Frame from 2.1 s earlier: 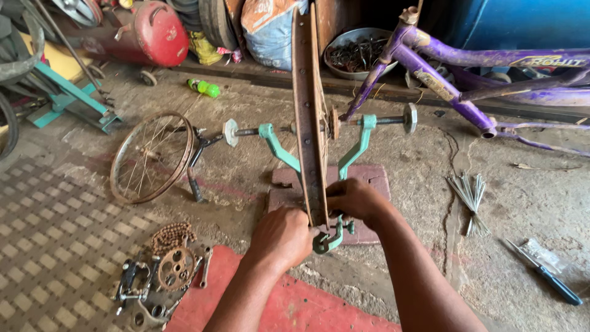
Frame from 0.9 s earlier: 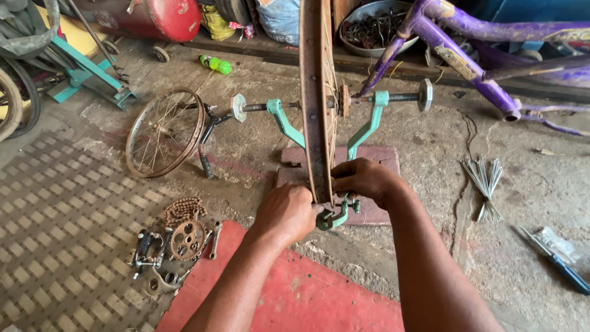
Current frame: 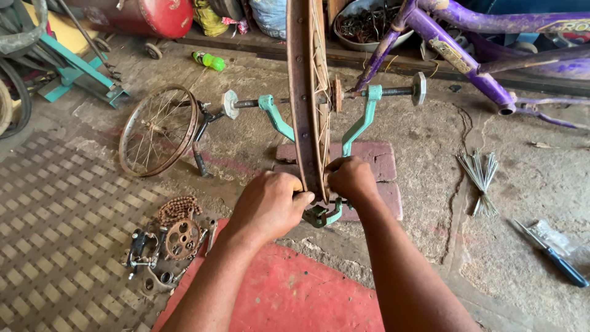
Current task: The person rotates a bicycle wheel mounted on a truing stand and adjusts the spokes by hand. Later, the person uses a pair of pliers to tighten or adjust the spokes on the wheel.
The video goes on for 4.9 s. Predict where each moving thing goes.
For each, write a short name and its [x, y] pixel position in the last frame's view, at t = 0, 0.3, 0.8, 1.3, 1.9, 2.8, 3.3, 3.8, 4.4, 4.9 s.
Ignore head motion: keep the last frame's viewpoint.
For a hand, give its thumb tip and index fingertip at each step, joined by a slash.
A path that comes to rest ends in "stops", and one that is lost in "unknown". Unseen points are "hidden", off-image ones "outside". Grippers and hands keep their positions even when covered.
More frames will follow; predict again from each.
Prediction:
rusty spoked bicycle wheel: [310, 97] [310, 97] [310, 98] [310, 96] [321, 90] [309, 86] [314, 91] [314, 93] [311, 95] [325, 92]
small metal spoke wrench: [328, 172] [328, 179] hidden hidden hidden [327, 181] [332, 175] [338, 170] [369, 186] [375, 197]
left hand: [313, 196]/[304, 196] [313, 200]/[307, 196] [313, 199]/[310, 194] [314, 194]/[303, 194] [312, 187]/[301, 192] [311, 203]/[314, 196] [315, 202]/[314, 197] [313, 200]/[316, 193] [317, 148]/[309, 154] [294, 205]/[298, 200]
right hand: [332, 175]/[328, 169] [327, 181]/[329, 173] [323, 183]/[331, 176] [325, 179]/[330, 173] [332, 176]/[332, 176] [331, 179]/[328, 173] [325, 178]/[342, 177] [327, 178]/[329, 174] [363, 177]/[364, 172] [371, 190]/[367, 184]

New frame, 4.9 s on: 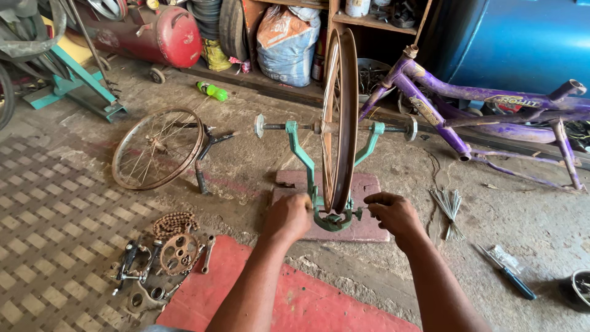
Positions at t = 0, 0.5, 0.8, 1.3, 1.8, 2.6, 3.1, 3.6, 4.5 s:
small metal spoke wrench: [372, 211] [370, 199] [368, 196] [368, 195] [354, 189] [341, 197] hidden hidden [344, 191]
left hand: [306, 214]/[308, 210] [329, 214]/[326, 213] [341, 188]/[329, 195] [340, 185]/[326, 192] [333, 219]/[324, 202] [337, 216]/[331, 219] [330, 221]/[329, 218] [333, 217]/[326, 219] [336, 214]/[329, 215]
right hand: [370, 205]/[365, 201] [367, 202]/[369, 189] [365, 199]/[367, 186] [365, 198]/[368, 185] [357, 190]/[356, 182] [347, 195]/[341, 191] [339, 191]/[334, 192] [336, 194]/[332, 194] [348, 185]/[341, 184]

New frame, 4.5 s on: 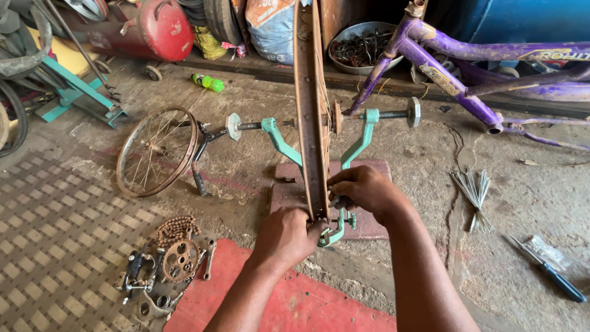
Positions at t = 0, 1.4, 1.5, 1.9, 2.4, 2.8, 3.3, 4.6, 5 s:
rusty spoked bicycle wheel: [313, 113] [312, 114] [312, 114] [312, 113] [313, 112] [313, 114] [315, 115] [324, 117] [323, 116]
left hand: [321, 225]/[314, 225] [319, 225]/[312, 227] [319, 225]/[314, 227] [318, 226]/[314, 222] [319, 228]/[316, 220] [321, 228]/[314, 212] [318, 225]/[323, 211] [327, 192]/[310, 208] [325, 190]/[309, 206]
right hand: [336, 188]/[329, 186] [326, 193]/[327, 187] [327, 194]/[328, 189] [325, 194]/[327, 194] [322, 200]/[321, 200] [324, 204]/[319, 204] [328, 207]/[326, 201] [338, 202]/[341, 197] [339, 196]/[335, 198]

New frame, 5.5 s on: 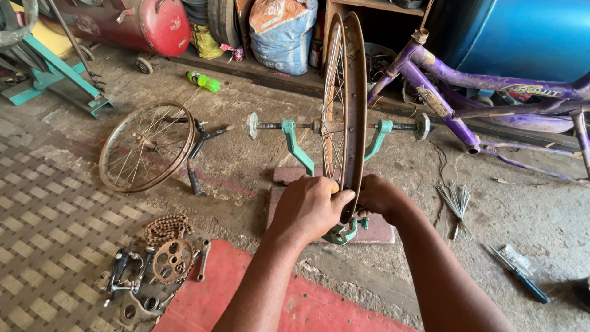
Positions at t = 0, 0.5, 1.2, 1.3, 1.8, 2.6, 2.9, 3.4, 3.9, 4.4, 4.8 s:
left hand: [352, 193]/[335, 208] [353, 197]/[335, 211] [350, 199]/[332, 210] [352, 194]/[332, 204] [352, 200]/[335, 212] [355, 176]/[336, 185] [355, 159]/[335, 175] [355, 156]/[337, 174] [344, 216]/[340, 198] [340, 213]/[340, 200] [342, 221]/[338, 206]

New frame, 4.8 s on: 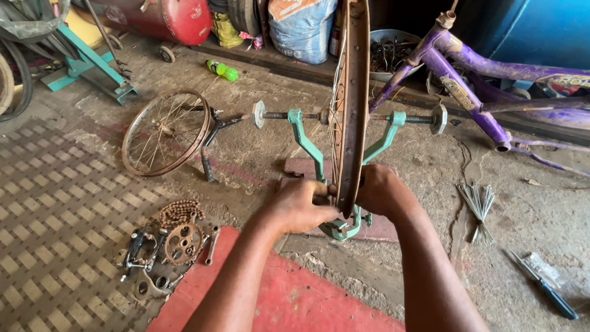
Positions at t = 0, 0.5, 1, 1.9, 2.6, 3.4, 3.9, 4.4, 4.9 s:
small metal spoke wrench: hidden hidden hidden hidden hidden [382, 193] [380, 199] [385, 214] [384, 228]
left hand: [337, 217]/[336, 200] [351, 152]/[336, 169] [346, 146]/[339, 161] [347, 157]/[335, 174] [350, 153]/[331, 168] [321, 231]/[311, 228] [319, 213]/[321, 199] [310, 203]/[321, 195] [315, 205]/[326, 196]
right hand: [340, 188]/[350, 186] [350, 187]/[348, 193] [346, 187]/[345, 193] [345, 188]/[353, 184] [352, 182]/[348, 186] [382, 186]/[378, 181] [377, 189]/[372, 185] [377, 203]/[372, 201] [373, 209]/[371, 225]

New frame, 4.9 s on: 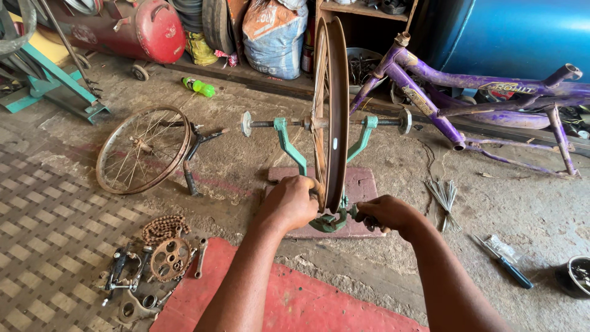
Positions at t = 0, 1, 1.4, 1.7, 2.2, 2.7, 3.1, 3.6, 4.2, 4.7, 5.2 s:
small metal spoke wrench: [371, 222] [366, 217] [366, 217] [351, 186] [338, 183] [350, 185] hidden hidden hidden [344, 190] [333, 194]
left hand: [310, 203]/[319, 194] [327, 196]/[321, 197] [328, 194]/[319, 192] [326, 205]/[317, 202] [330, 211]/[330, 206] [332, 201]/[323, 205] [330, 210]/[326, 210] [331, 207]/[324, 215] [338, 194]/[323, 199] [339, 193]/[321, 195] [343, 186]/[325, 188]
right hand: [359, 206]/[358, 220] [356, 211]/[355, 208] [355, 210]/[354, 209] [353, 186]/[351, 174] [342, 182]/[336, 176] [350, 181]/[343, 174] [352, 210]/[351, 206] [351, 207]/[350, 205] [351, 204]/[351, 208] [347, 190]/[344, 182] [333, 194]/[329, 186]

